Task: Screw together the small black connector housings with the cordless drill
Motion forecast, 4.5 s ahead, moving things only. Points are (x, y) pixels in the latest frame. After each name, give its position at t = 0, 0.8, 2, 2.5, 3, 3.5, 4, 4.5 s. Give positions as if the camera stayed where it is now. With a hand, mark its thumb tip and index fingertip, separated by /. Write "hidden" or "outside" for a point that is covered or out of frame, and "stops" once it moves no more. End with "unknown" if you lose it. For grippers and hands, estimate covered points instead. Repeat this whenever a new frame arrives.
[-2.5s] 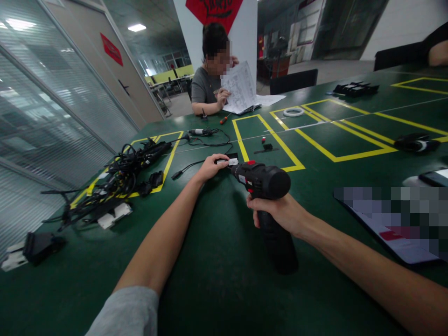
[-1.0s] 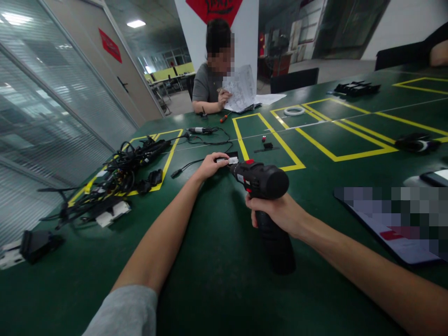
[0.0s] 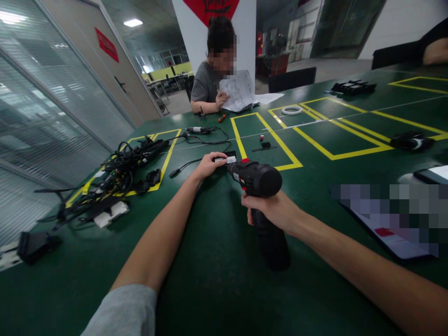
black cordless drill: (262, 200) (261, 200) (263, 259) stops
black connector housing: (227, 157) (227, 157) (226, 161) (227, 160) (228, 164) (223, 159) (216, 157) (213, 160)
white connector insert: (231, 160) (231, 159) (231, 160) (232, 160) (230, 160) (228, 161) (230, 154) (252, 164)
left hand: (226, 162)/(227, 158) (226, 163)/(227, 157) (227, 168)/(227, 155) (230, 167)/(231, 154) (236, 171)/(236, 150) (228, 168)/(227, 153) (223, 163)/(218, 152) (219, 161)/(210, 164)

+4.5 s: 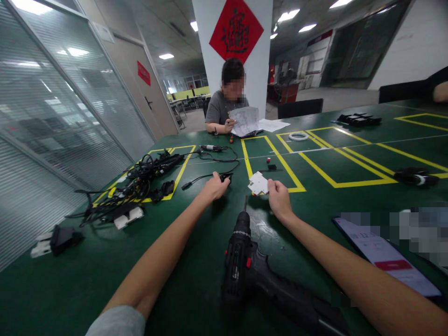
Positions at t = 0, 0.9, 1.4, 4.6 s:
black connector housing: (224, 177) (116, 258) (110, 268) hidden
white connector insert: (258, 184) (250, 188) (245, 192) hidden
left hand: (229, 178)/(220, 179) (127, 253)/(110, 251) (118, 243)/(83, 227) (170, 228)/(152, 206)
right hand: (270, 179)/(266, 189) (261, 186)/(258, 186) (255, 191)/(253, 188) (254, 188)/(249, 179)

